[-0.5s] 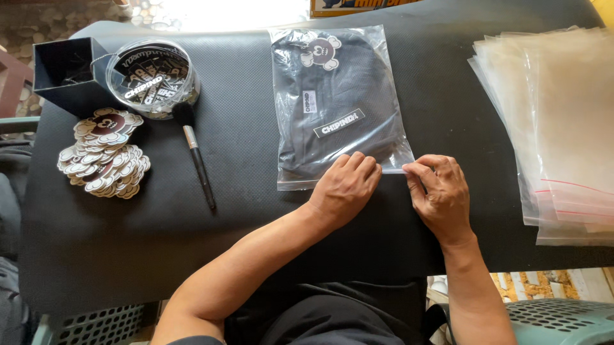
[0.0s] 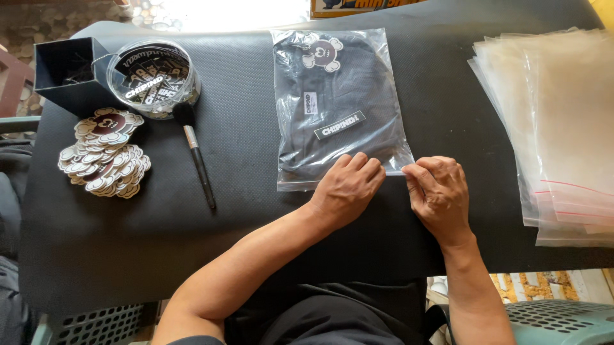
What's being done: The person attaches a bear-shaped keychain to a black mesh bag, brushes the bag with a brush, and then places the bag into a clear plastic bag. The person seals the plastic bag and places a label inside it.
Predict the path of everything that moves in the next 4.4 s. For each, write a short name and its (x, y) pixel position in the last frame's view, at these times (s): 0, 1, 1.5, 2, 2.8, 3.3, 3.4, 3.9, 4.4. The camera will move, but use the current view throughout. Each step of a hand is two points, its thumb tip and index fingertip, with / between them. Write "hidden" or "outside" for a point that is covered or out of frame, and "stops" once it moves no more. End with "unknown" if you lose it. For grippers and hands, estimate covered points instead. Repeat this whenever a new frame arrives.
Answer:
left hand: (378, 173)/(375, 174) (392, 174)/(386, 176) (399, 175)/(396, 178) (366, 172)/(361, 180) (360, 176)/(354, 179) (343, 177)/(339, 179) (342, 177)/(340, 179) (327, 177)/(324, 181) (304, 188)/(283, 173)

